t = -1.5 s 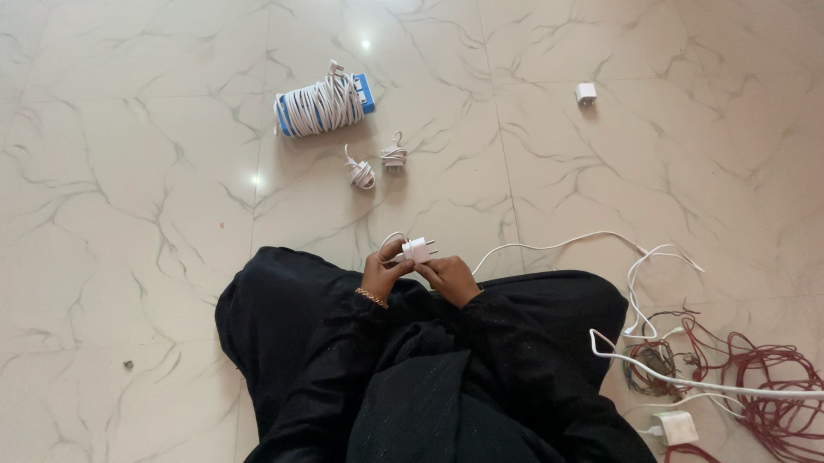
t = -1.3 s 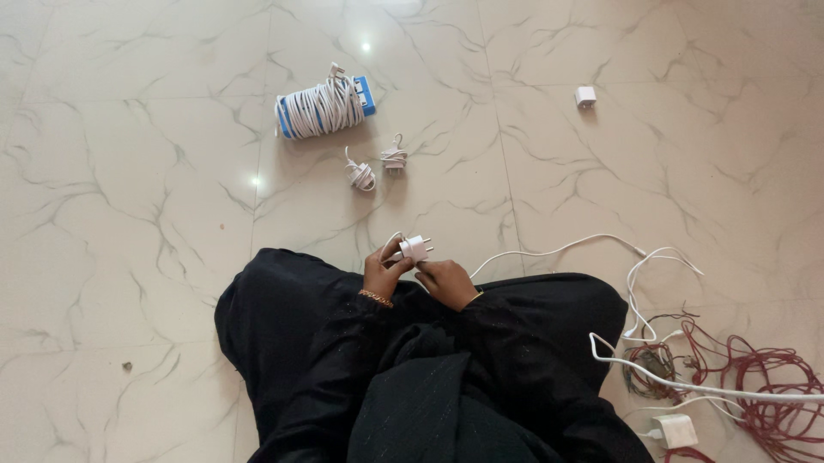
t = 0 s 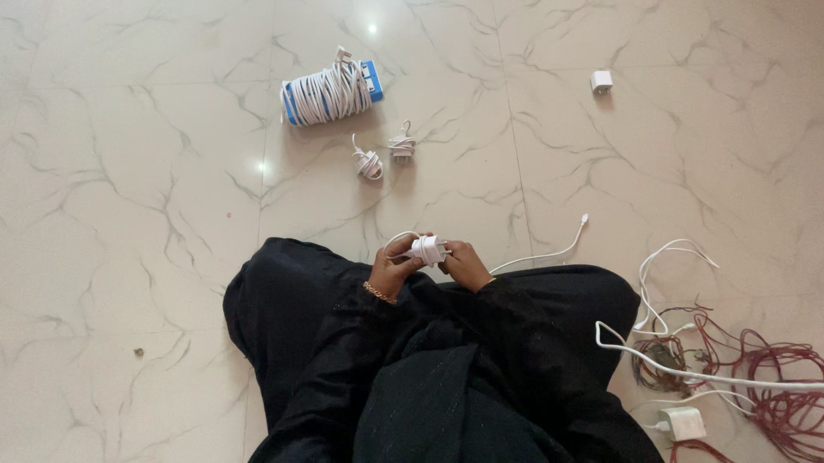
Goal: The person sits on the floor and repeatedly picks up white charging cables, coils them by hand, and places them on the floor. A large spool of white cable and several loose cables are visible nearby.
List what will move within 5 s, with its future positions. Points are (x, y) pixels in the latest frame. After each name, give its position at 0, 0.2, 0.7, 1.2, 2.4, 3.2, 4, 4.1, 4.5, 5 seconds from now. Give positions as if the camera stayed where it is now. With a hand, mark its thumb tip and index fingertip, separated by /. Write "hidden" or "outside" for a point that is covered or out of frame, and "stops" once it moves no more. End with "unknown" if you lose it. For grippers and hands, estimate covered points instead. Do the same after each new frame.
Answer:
white charger with cable: (429, 250) (425, 248) (407, 235) (445, 280) (396, 236) (414, 252) (427, 254) (420, 248) stops
left hand: (421, 261)/(422, 238) (418, 257)/(415, 235) (404, 243)/(395, 221) (437, 288)/(446, 264) (390, 240)/(386, 223) (413, 251)/(409, 234) (420, 261)/(423, 241) (413, 255)/(408, 231) (422, 256)/(409, 227) (420, 256)/(410, 228)
right hand: (439, 253)/(435, 261) (435, 255)/(432, 261) (423, 270)/(420, 258) (456, 233)/(459, 228) (417, 272)/(409, 250) (431, 257)/(432, 251) (440, 247)/(431, 242) (429, 256)/(426, 246) (434, 267)/(426, 265) (425, 260)/(423, 264)

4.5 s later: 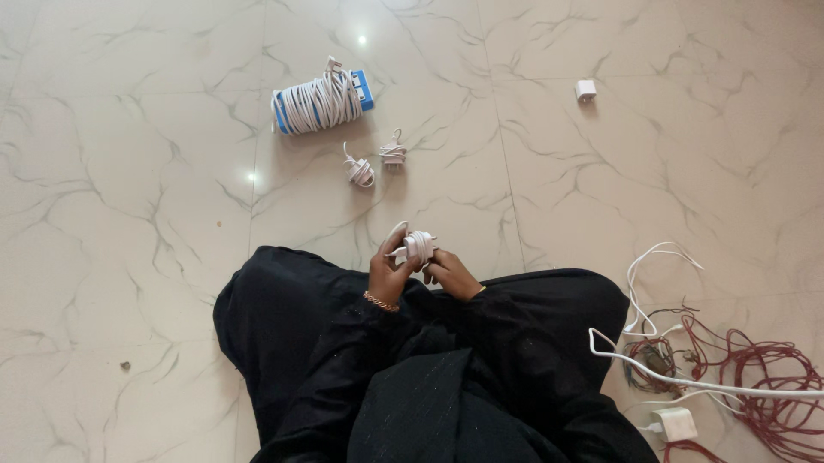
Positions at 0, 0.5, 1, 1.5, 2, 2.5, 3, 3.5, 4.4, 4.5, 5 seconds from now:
white charger with cable: (418, 246) (413, 245) (410, 246) (409, 246) (421, 255) (431, 264) (422, 252) (423, 252) (419, 230) (420, 221) (443, 185)
left hand: (417, 257)/(404, 228) (415, 258)/(405, 229) (412, 256)/(404, 231) (409, 257)/(401, 231) (418, 262)/(415, 238) (422, 273)/(425, 245) (416, 263)/(409, 240) (419, 261)/(417, 252) (421, 235)/(406, 218) (419, 231)/(405, 213) (392, 222)/(386, 217)
right hand: (429, 268)/(420, 267) (419, 262)/(417, 266) (419, 265)/(417, 265) (441, 254)/(436, 246) (455, 252)/(443, 242) (438, 244)/(434, 248) (421, 272)/(426, 237) (414, 264)/(432, 242) (413, 240)/(432, 228) (416, 231)/(435, 217) (432, 192)/(456, 185)

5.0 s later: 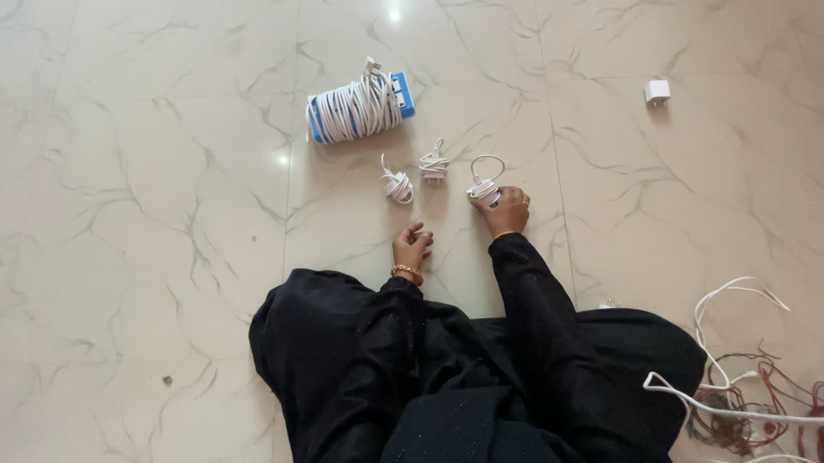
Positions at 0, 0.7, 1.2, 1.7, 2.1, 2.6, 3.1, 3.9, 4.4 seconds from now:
white charger with cable: (485, 192) (492, 163) (491, 161) (491, 161) (495, 152) (489, 215) (470, 269) (469, 267) (464, 279)
left hand: (429, 233)/(423, 225) (434, 234)/(430, 226) (432, 236)/(428, 227) (434, 247)/(430, 236) (441, 244)/(439, 234) (455, 251)/(453, 240) (472, 289)/(472, 262) (440, 291)/(439, 265) (465, 296)/(458, 271)
right hand: (473, 201)/(500, 192) (470, 173)/(511, 162) (484, 190)/(511, 179) (497, 205)/(507, 185) (484, 181)/(495, 144) (485, 222)/(483, 208) (480, 261)/(477, 264) (487, 272)/(480, 262) (470, 290)/(475, 277)

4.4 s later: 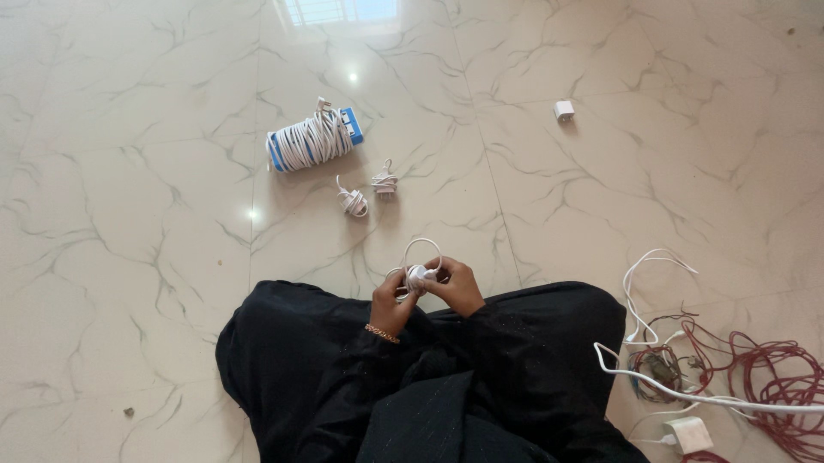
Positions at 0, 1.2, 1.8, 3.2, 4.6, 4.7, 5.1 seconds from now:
white charger with cable: (417, 277) (429, 310) (413, 294) (408, 297) (402, 278) stops
left hand: (418, 288)/(410, 267) (424, 322)/(429, 276) (414, 299)/(411, 281) (404, 291)/(407, 277) (396, 279)/(388, 272) (397, 280)/(389, 272) (412, 281)/(395, 270)
right hand: (422, 280)/(426, 270) (440, 258)/(446, 242) (421, 278)/(420, 262) (410, 287)/(401, 268) (408, 289)/(413, 278) (409, 289)/(415, 278) (419, 294)/(421, 286)

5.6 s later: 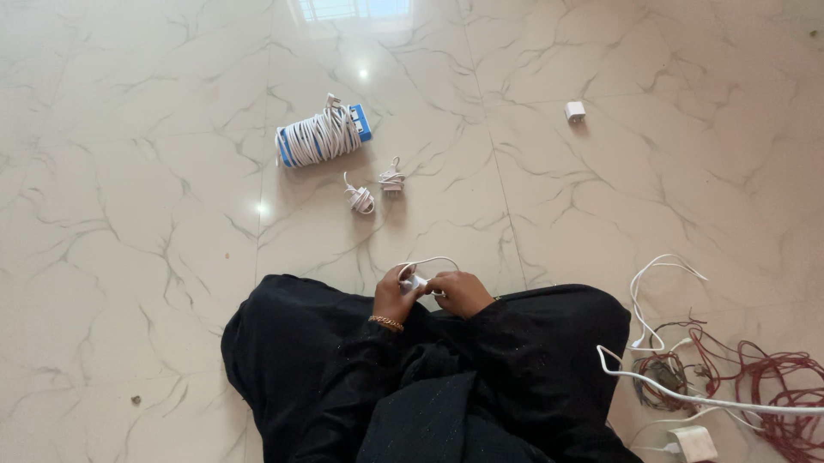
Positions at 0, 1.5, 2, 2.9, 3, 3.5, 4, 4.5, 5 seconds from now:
white charger with cable: (417, 283) (414, 270) (421, 275) (392, 259) (394, 262) (402, 270) (389, 259) (397, 265) (432, 288)
left hand: (423, 288)/(412, 267) (410, 275)/(405, 264) (416, 281)/(415, 264) (394, 265)/(384, 254) (395, 266)/(385, 255) (404, 271)/(394, 260) (383, 261)/(379, 256) (395, 268)/(388, 259) (426, 295)/(427, 280)
right hand: (439, 297)/(428, 293) (425, 286)/(428, 283) (431, 258)/(426, 263) (409, 307)/(403, 289) (410, 306)/(401, 289) (408, 331)/(400, 329) (412, 335)/(411, 332) (403, 325)/(395, 323) (456, 251)/(444, 246)

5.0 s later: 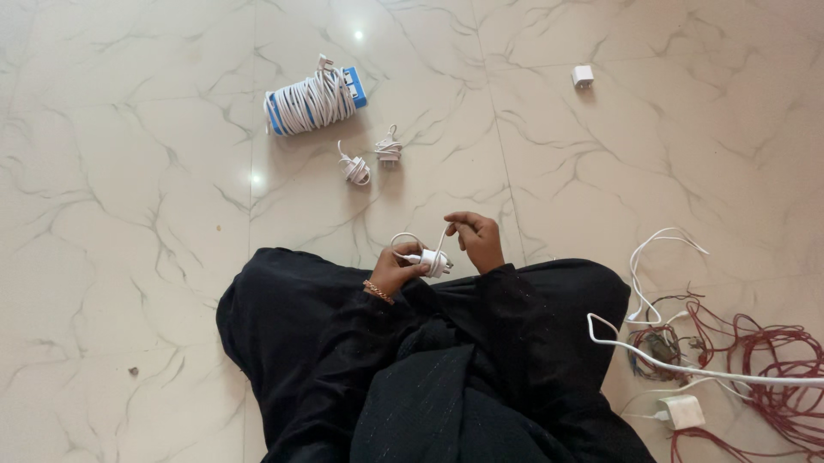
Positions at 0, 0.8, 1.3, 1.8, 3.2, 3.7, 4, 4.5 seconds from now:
white charger with cable: (434, 262) (404, 242) (410, 245) (411, 249) (404, 234) (434, 262) (435, 264) (415, 247)
left hand: (428, 270)/(428, 254) (398, 245)/(394, 233) (402, 246)/(401, 236) (406, 247)/(405, 241) (400, 243)/(391, 231) (428, 270)/(428, 252) (425, 273)/(428, 251) (411, 257)/(407, 237)
right hand: (458, 225)/(446, 220) (414, 277)/(412, 259) (414, 268)/(415, 223) (416, 267)/(410, 231) (415, 271)/(414, 260) (444, 251)/(444, 243) (434, 243)/(430, 244) (426, 248)/(415, 240)

